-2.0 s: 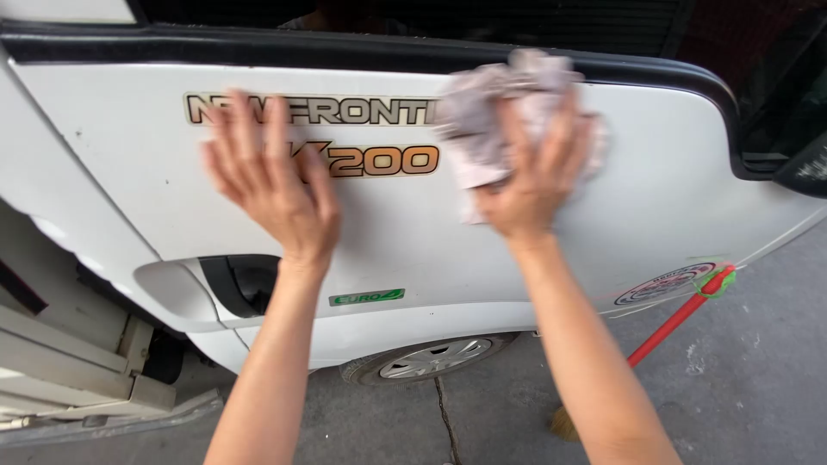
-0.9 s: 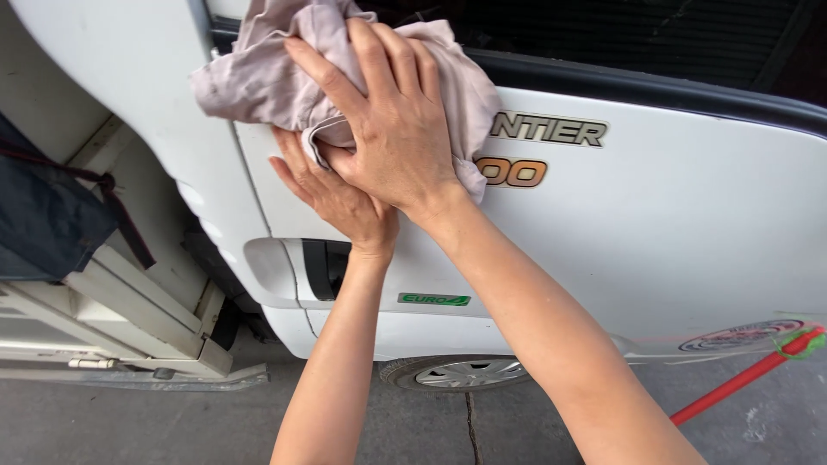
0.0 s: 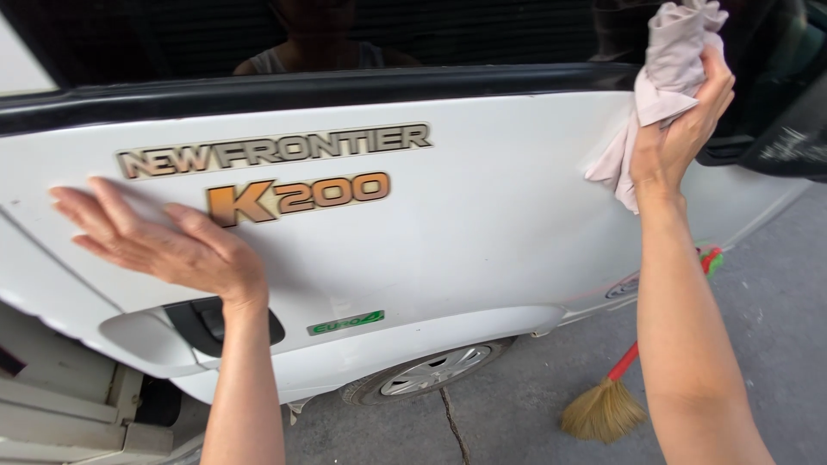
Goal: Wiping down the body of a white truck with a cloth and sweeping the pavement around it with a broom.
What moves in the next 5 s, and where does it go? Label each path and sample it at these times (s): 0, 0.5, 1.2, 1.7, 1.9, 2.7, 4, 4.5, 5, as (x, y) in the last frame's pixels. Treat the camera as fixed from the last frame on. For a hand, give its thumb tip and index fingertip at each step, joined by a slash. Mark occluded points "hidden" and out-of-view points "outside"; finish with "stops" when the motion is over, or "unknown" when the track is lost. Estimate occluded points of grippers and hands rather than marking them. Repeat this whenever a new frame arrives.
pale pink cloth: (662, 101) (671, 204) (370, 120) (674, 142) (645, 147) (406, 167) (444, 255) (552, 255) (565, 178)
left hand: (170, 213)/(90, 188) (173, 211)/(128, 182) (177, 217)/(110, 184) (173, 213)/(113, 179) (172, 207)/(116, 180) (173, 208)/(123, 181) (168, 216)/(129, 205) (182, 230)/(188, 240) (195, 256)/(189, 266)
right hand: (654, 81)/(699, 49) (689, 178)/(688, 176) (303, 186)/(329, 101) (650, 130)/(708, 136) (622, 135)/(676, 145) (344, 204)/(377, 137) (400, 274)/(436, 235) (529, 244)/(567, 248) (518, 189)/(569, 149)

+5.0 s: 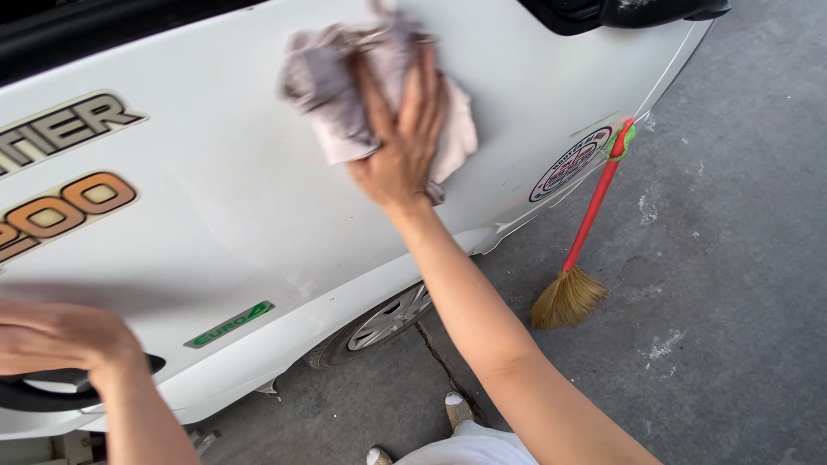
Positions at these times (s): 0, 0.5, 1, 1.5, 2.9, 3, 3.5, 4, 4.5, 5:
pale pink cloth: (375, 103) (588, 96) (407, 57) (228, 141) (317, 73) (263, 100) (124, 230) (158, 333) outside outside
left hand: outside/(1, 329) (149, 229)/(68, 229) (160, 227)/(69, 221) (181, 244)/(96, 227) (168, 246)/(69, 245) (194, 253)/(89, 247) (60, 332)/(29, 291) (102, 384)/(105, 358) (55, 297)/(8, 294) (75, 265)/outside
right hand: (327, 132)/(362, 65) (579, 71)/(600, 74) (350, 72)/(427, 32) (182, 206)/(174, 118) (249, 109)/(303, 51) (200, 153)/(252, 80) (106, 248)/(89, 197) (175, 250)/(176, 232) (103, 250)/(94, 209) (9, 92)/outside

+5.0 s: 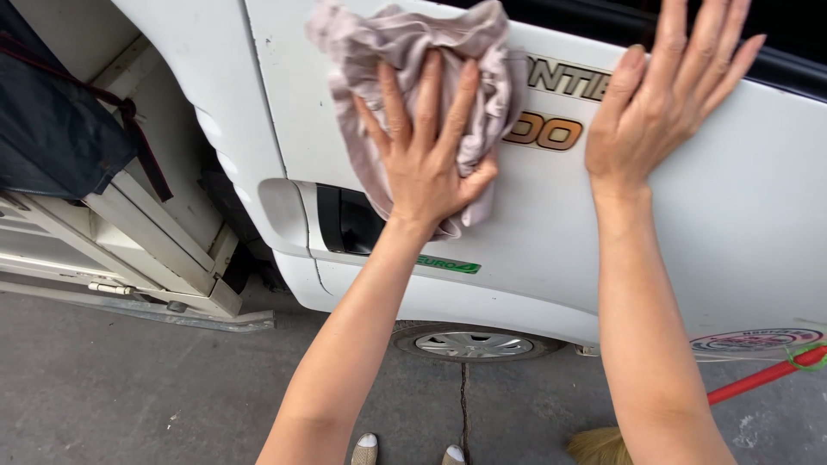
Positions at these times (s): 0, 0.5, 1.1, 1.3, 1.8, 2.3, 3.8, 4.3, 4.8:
pale pink cloth: (416, 106) (266, 95) (495, 109) (442, 99) (211, 73) (469, 100) (456, 106) (433, 105) (233, 91)
left hand: (503, 163)/(466, 73) (348, 86)/(259, 40) (559, 178)/(554, 90) (508, 167)/(491, 76) (285, 74)/(194, 23) (546, 163)/(514, 75) (541, 159)/(505, 75) (506, 170)/(483, 81) (294, 75)/(213, 23)
right hand: (642, 54)/outside (646, 54)/outside (638, 60)/(661, 3) (641, 59)/outside (653, 64)/outside (651, 67)/(678, 1) (648, 69)/(664, 9) (650, 73)/(669, 11) (656, 72)/(675, 12)

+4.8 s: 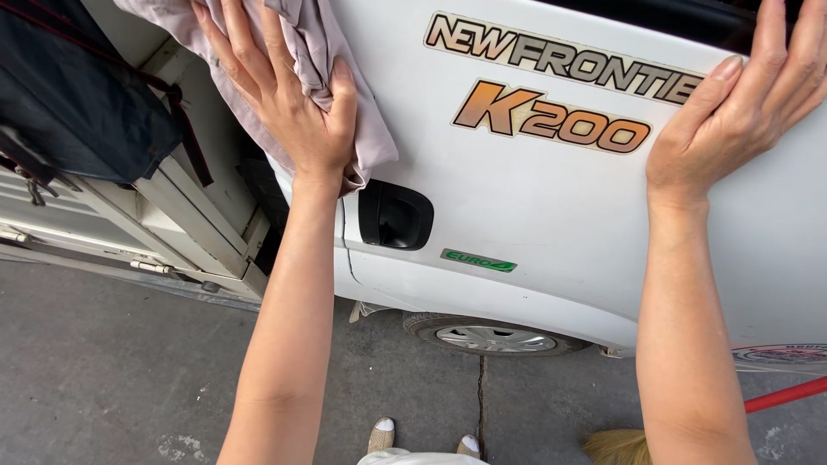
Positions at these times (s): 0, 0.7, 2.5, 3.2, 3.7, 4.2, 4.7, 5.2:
pale pink cloth: (278, 78) (539, 118) (565, 158) (651, 182) outside (643, 161) outside outside
left hand: (339, 61)/(262, 6) (611, 181)/(597, 90) (628, 221)/(628, 146) (544, 178)/(515, 128) unknown
right hand: (743, 66)/outside (733, 67)/(751, 10) (723, 135)/(745, 97) (582, 162)/(660, 131) outside (575, 171)/(633, 132) outside outside

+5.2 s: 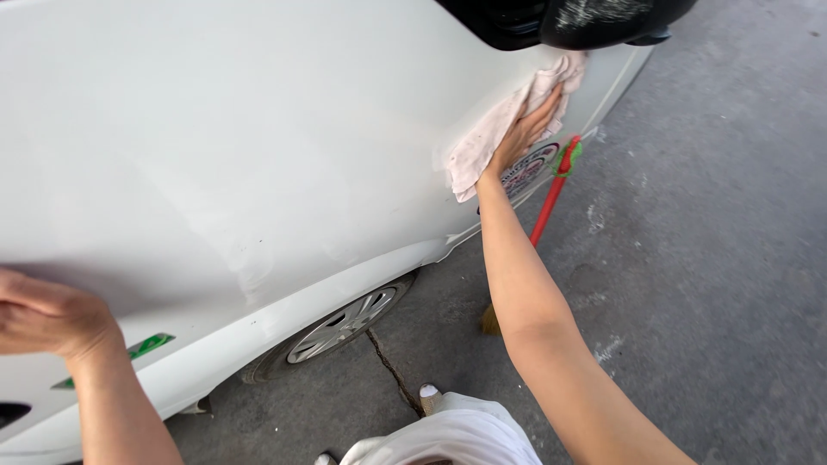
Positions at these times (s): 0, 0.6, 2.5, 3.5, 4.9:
pale pink cloth: (510, 127) (170, 170) (586, 107) (397, 114) (404, 156)
right hand: (523, 96)/(559, 86) (148, 211)/(127, 161) (614, 56)/(648, 56) (345, 127)/(391, 74) (379, 154)/(426, 119)

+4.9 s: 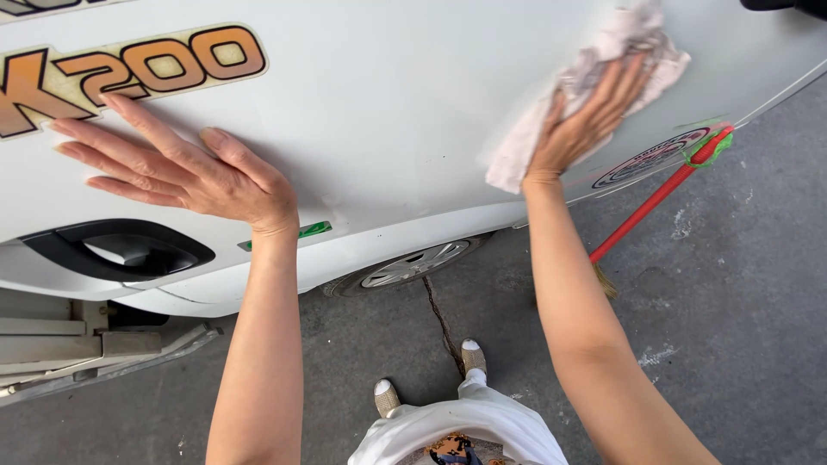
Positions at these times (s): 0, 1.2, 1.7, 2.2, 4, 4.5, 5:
pale pink cloth: (588, 97) (584, 33) (484, 24) (379, 22) outside (625, 122) (525, 151)
left hand: (196, 137)/(111, 102) outside unknown
right hand: (563, 90)/(627, 62) (528, 31)/outside (414, 0)/outside (315, 55)/outside (337, 51)/outside (622, 95)/(680, 74) (511, 134)/(565, 123)

